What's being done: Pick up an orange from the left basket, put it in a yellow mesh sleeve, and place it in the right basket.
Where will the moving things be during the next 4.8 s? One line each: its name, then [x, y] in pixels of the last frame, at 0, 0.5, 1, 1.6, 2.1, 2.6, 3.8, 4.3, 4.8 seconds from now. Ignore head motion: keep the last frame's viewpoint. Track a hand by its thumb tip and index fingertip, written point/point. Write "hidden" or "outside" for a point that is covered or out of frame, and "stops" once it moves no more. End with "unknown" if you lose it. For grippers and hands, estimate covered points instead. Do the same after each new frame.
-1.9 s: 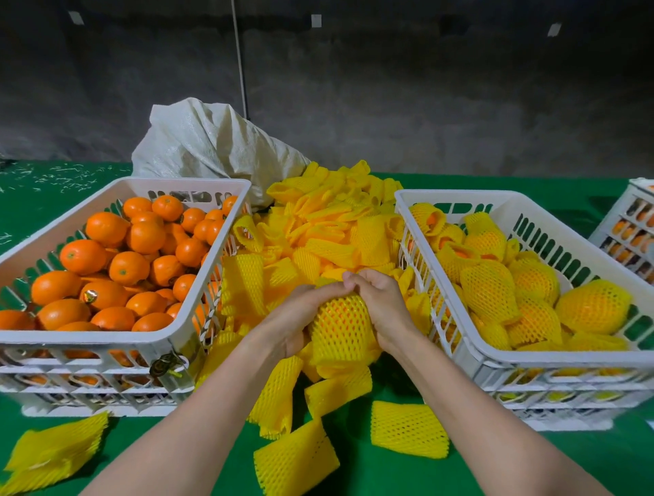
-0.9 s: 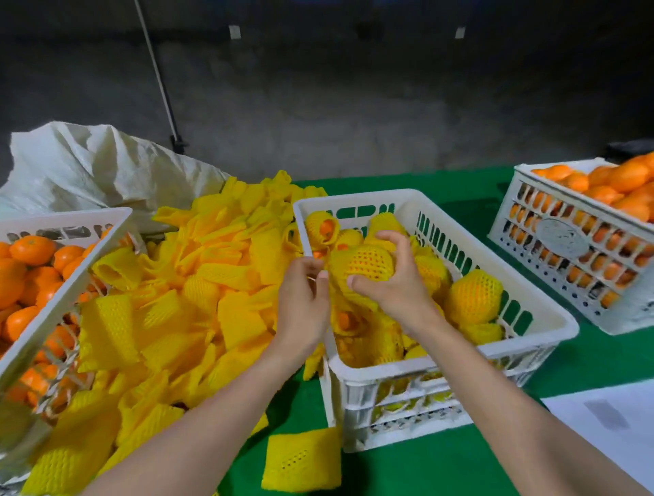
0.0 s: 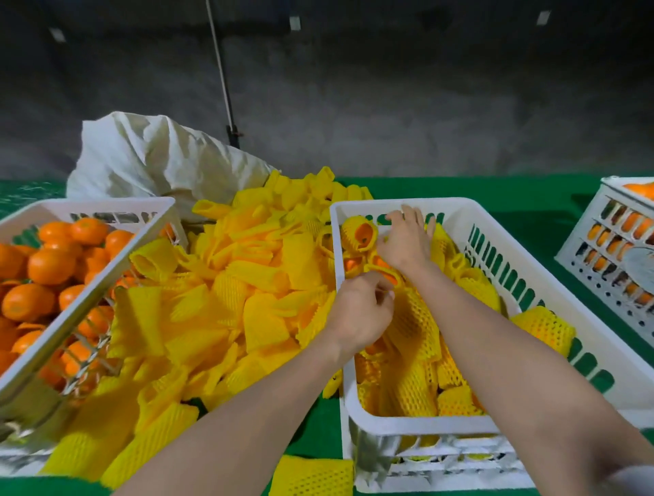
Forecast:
orange in yellow mesh sleeve: [386, 235] [421, 255] stops
orange: hidden hidden hidden hidden outside outside [40, 313] [32, 339] [65, 337]
yellow mesh sleeve: hidden [290, 261] [180, 303] outside outside outside [96, 348] [91, 333] [109, 331]
left hand: [387, 286]/[390, 282] [219, 307]/[230, 296] [146, 308]/[131, 272] outside [2, 275]/outside outside [71, 288]/[140, 277] [64, 278]/[153, 283] [106, 267]/[119, 290]
right hand: [382, 234]/[389, 215] [287, 317]/[277, 312] [174, 285]/[175, 269] [9, 287]/[3, 286] [13, 311]/outside [25, 301]/[4, 309] [135, 311]/[117, 317] [136, 268]/[153, 303] [142, 286]/[136, 295]

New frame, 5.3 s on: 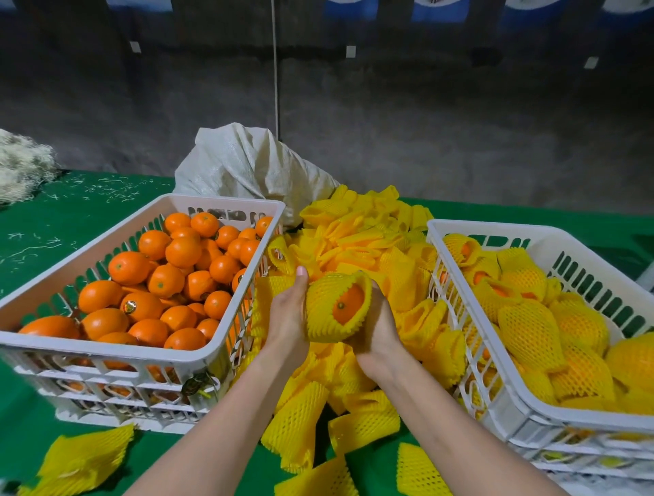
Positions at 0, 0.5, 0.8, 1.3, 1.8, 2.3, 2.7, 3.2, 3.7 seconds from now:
orange: [338, 306] [344, 307] [341, 322] [346, 325] [417, 304] [571, 261] [548, 265] [560, 274] [560, 274]
yellow mesh sleeve: [336, 306] [344, 302] [341, 322] [347, 320] [415, 300] [568, 259] [543, 262] [563, 274] [563, 274]
left hand: [307, 266]/[326, 286] [320, 263]/[329, 284] [343, 282]/[362, 297] [358, 290]/[365, 297] [350, 264]/[398, 275] [538, 320]/[527, 287] [538, 333]/[527, 302] [503, 313]/[510, 309] [305, 309]/[320, 301]
right hand: [354, 274]/[331, 273] [359, 272]/[338, 278] [357, 280]/[361, 303] [362, 289]/[371, 271] [389, 311]/[426, 252] [544, 265]/[562, 243] [541, 268]/[550, 253] [488, 232]/[478, 228] [390, 353]/[370, 336]

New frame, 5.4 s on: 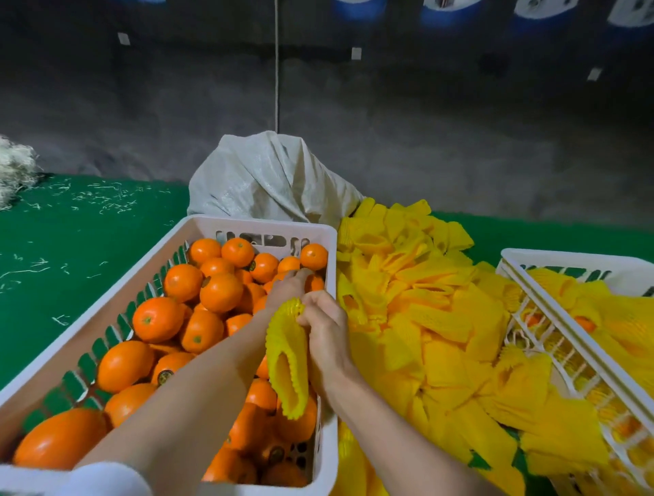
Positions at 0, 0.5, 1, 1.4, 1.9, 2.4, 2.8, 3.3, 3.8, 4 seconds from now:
orange: hidden [269, 297] [385, 338] [470, 364] [506, 408] [483, 404] [484, 399] [492, 401] [491, 405] [497, 419]
yellow mesh sleeve: [288, 356] [298, 355] [417, 420] [490, 423] [508, 410] [474, 400] [482, 401] [487, 398] [486, 402] [493, 417]
right hand: [296, 318]/[303, 319] [302, 321]/[304, 316] [428, 375]/[434, 378] [514, 362]/[525, 370] [536, 339]/[550, 378] [519, 360]/[487, 361] [536, 348]/[476, 349] [516, 365]/[503, 378] [519, 360]/[516, 386] [518, 360]/[496, 382]

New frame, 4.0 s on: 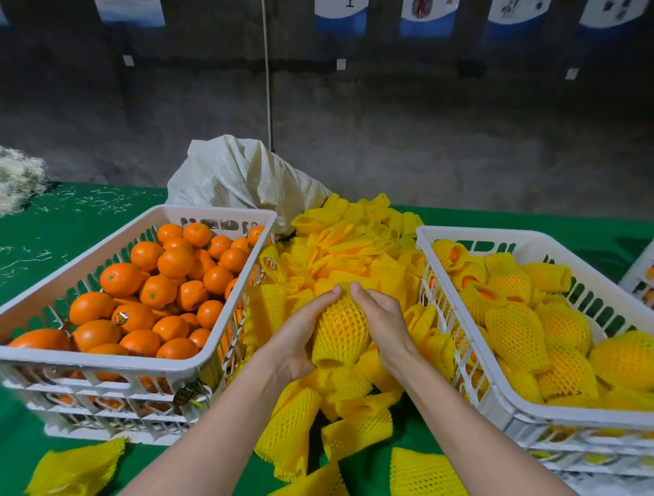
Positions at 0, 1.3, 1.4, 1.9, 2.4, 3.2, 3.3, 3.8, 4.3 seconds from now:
orange: [340, 328] [514, 246] [500, 241] [491, 252] [502, 260] stops
yellow mesh sleeve: [340, 328] [513, 244] [499, 239] [491, 251] [502, 260] stops
yellow mesh sleeve: hidden hidden hidden hidden [350, 282] [304, 281] [292, 282] [191, 290] [185, 295]
left hand: [346, 289]/[359, 302] [495, 311]/[499, 294] [489, 313]/[497, 297] [487, 303]/[494, 298] [364, 296]/[372, 296] [292, 295]/[275, 297] [280, 294]/[264, 295] [191, 287]/[175, 280] [173, 264]/[167, 261]
right hand: [349, 283]/[347, 306] [501, 256]/[529, 232] [491, 256]/[511, 232] [482, 261]/[492, 240] [368, 293]/[361, 278] [307, 276]/[303, 240] [291, 272]/[303, 243] [198, 253]/[210, 268] [197, 256]/[192, 266]

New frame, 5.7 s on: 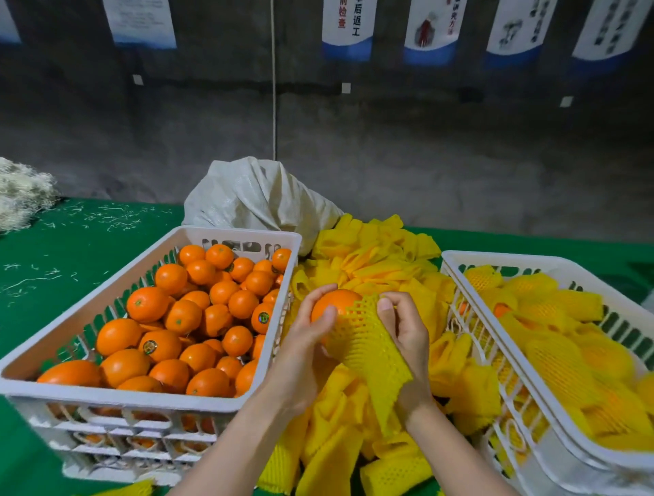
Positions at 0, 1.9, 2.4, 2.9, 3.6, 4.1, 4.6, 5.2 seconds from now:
orange: [336, 310] [388, 340] [401, 345] [399, 341] [407, 355] [412, 340] [571, 321] [584, 321]
yellow mesh sleeve: [370, 353] [398, 346] [408, 346] [404, 342] [410, 356] [415, 338] [575, 324] [584, 319]
left hand: [356, 318]/[347, 286] [359, 311]/[366, 324] [370, 303]/[378, 314] [387, 310]/[393, 315] [401, 320]/[402, 321] [397, 308]/[388, 303] [502, 316]/[511, 312] [547, 359]/[545, 339]
right hand: [382, 296]/[369, 307] [407, 302]/[398, 322] unknown

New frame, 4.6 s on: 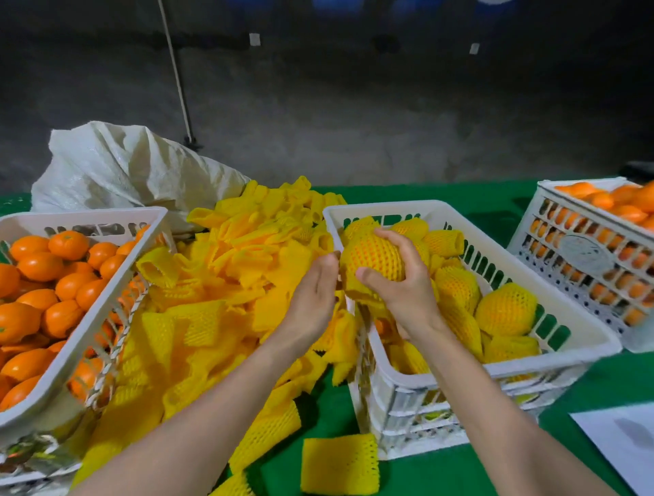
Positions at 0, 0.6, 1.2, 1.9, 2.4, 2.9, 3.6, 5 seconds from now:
orange: [373, 262] [432, 258] [438, 264] stops
yellow mesh sleeve: [372, 264] [431, 256] [437, 261] stops
orange: hidden hidden hidden hidden hidden [29, 314] [131, 285] [205, 320]
yellow mesh sleeve: hidden hidden [253, 383] [190, 330] [38, 333] [57, 348] [161, 370] [224, 319]
left hand: [338, 265]/[349, 260] [386, 300]/[387, 282] [184, 321]/[198, 307] [180, 334]/[163, 297] unknown
right hand: [351, 268]/[372, 230] [416, 262]/[434, 233] [268, 383]/[254, 351] [170, 331]/[185, 311] [39, 303]/[36, 293] [46, 317]/[47, 304] [132, 320]/[102, 315] [220, 262]/[227, 290]

